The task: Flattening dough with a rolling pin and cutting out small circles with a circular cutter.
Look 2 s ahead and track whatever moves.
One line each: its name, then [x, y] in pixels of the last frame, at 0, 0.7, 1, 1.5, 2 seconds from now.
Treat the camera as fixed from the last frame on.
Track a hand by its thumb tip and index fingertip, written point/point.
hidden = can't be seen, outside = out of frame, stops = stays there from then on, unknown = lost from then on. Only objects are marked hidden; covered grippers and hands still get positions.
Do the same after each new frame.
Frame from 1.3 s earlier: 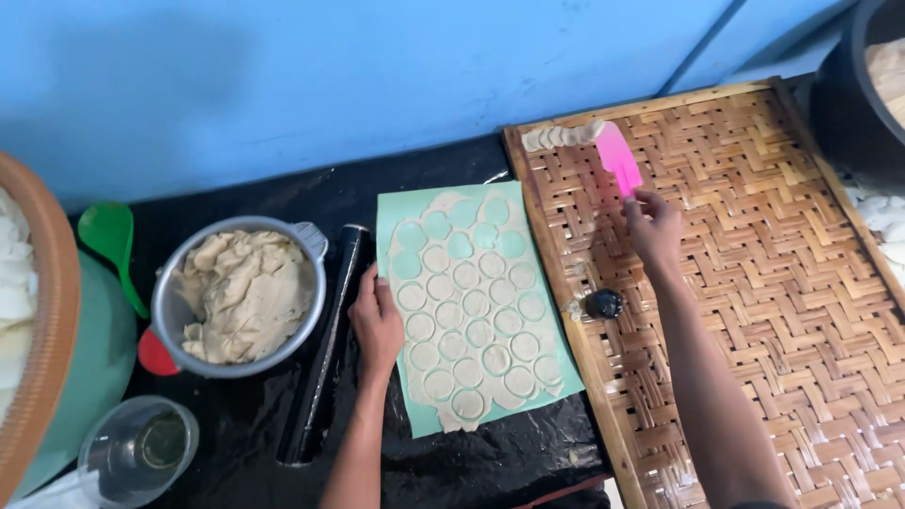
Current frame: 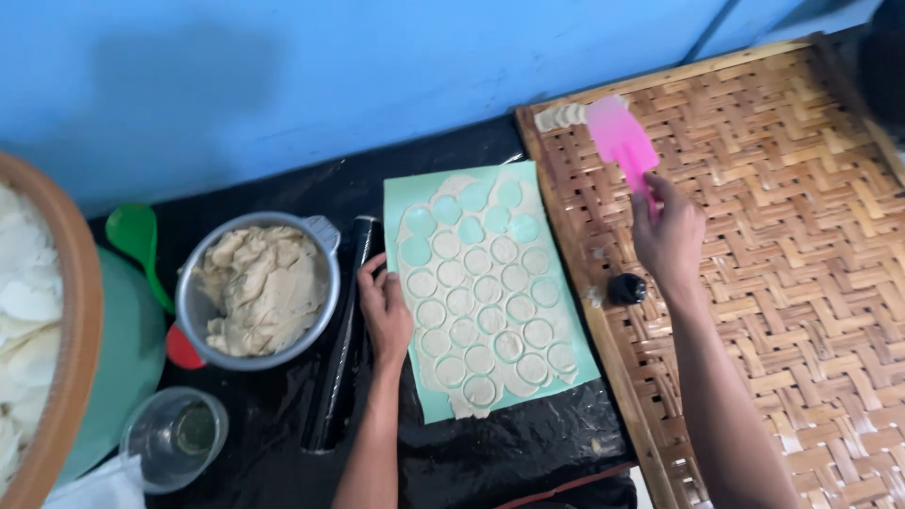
pink spatula: [626, 147] [577, 259] [573, 268] [572, 268] [560, 266]
small dough circle: [536, 260] [536, 260] [536, 260] [536, 260] [516, 238]
left hand: [392, 275]/[387, 258] [400, 286]/[386, 245] [393, 267]/[388, 239] [381, 259]/[377, 232] [381, 258]/[379, 231]
right hand: [638, 194]/[648, 177] [593, 304]/[603, 286] [597, 311]/[603, 292] [593, 312]/[600, 292] [586, 311]/[592, 293]

